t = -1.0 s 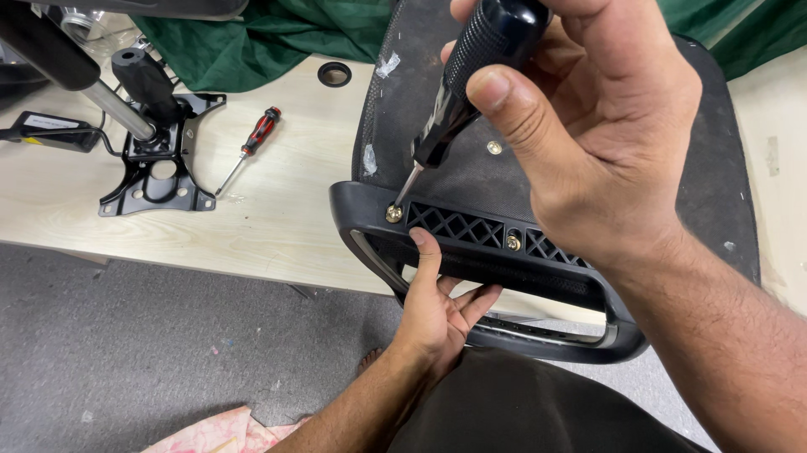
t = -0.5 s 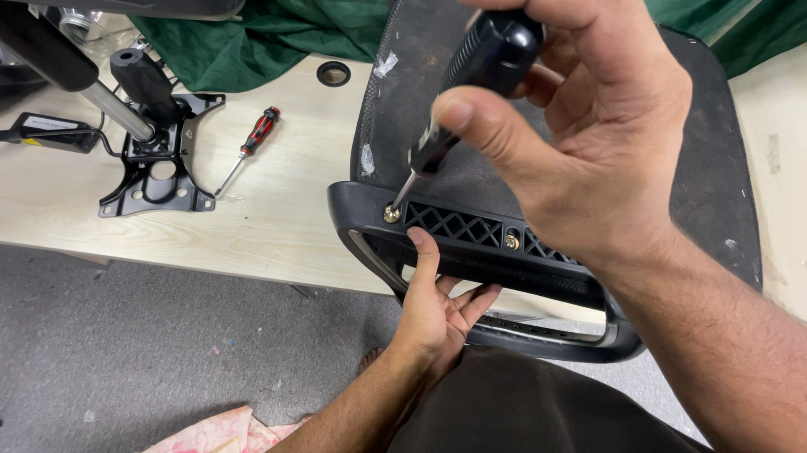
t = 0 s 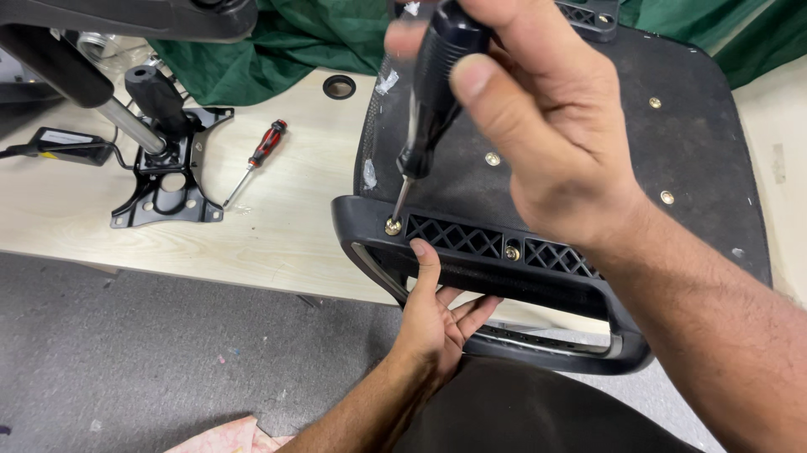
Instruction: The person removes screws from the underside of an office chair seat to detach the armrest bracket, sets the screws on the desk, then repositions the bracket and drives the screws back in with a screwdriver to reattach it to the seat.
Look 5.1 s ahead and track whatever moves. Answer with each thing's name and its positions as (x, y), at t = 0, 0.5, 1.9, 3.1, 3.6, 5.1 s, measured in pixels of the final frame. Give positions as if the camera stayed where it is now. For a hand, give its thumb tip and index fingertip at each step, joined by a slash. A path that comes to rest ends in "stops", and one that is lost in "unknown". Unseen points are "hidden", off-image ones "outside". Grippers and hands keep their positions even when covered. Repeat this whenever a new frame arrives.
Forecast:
black-handled screwdriver: (429, 111) (451, 130) (446, 122) (430, 113) (440, 125) (439, 130)
right hand: (461, 74)/outside (393, 159)/(429, 38) (403, 104)/(410, 12) (413, 104)/(408, 30) (404, 99)/(403, 21) (397, 139)/(397, 55)

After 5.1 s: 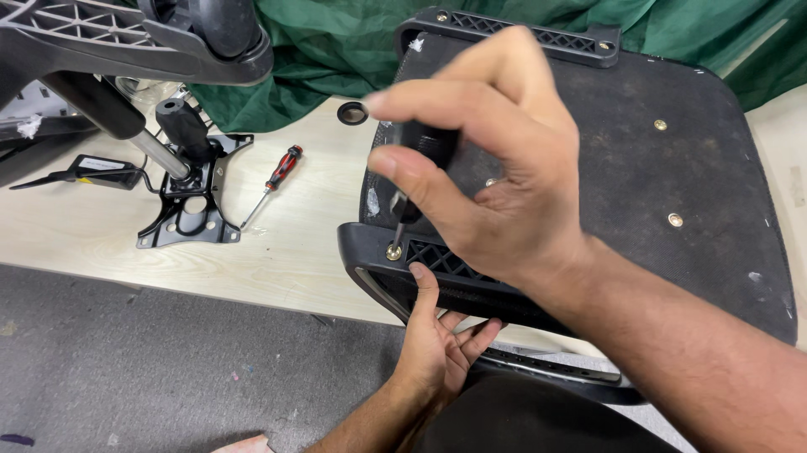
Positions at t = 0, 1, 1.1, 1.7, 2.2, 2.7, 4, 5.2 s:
black-handled screwdriver: (421, 164) (420, 159) (403, 155) (410, 151) (426, 164) (412, 168) (375, 172) (400, 158)
right hand: (384, 173)/(379, 100) (385, 151)/(376, 75) (393, 152)/(374, 77) (388, 165)/(379, 104) (385, 158)/(380, 86) (372, 173)/(337, 112) (367, 191)/(323, 113) (376, 170)/(366, 95)

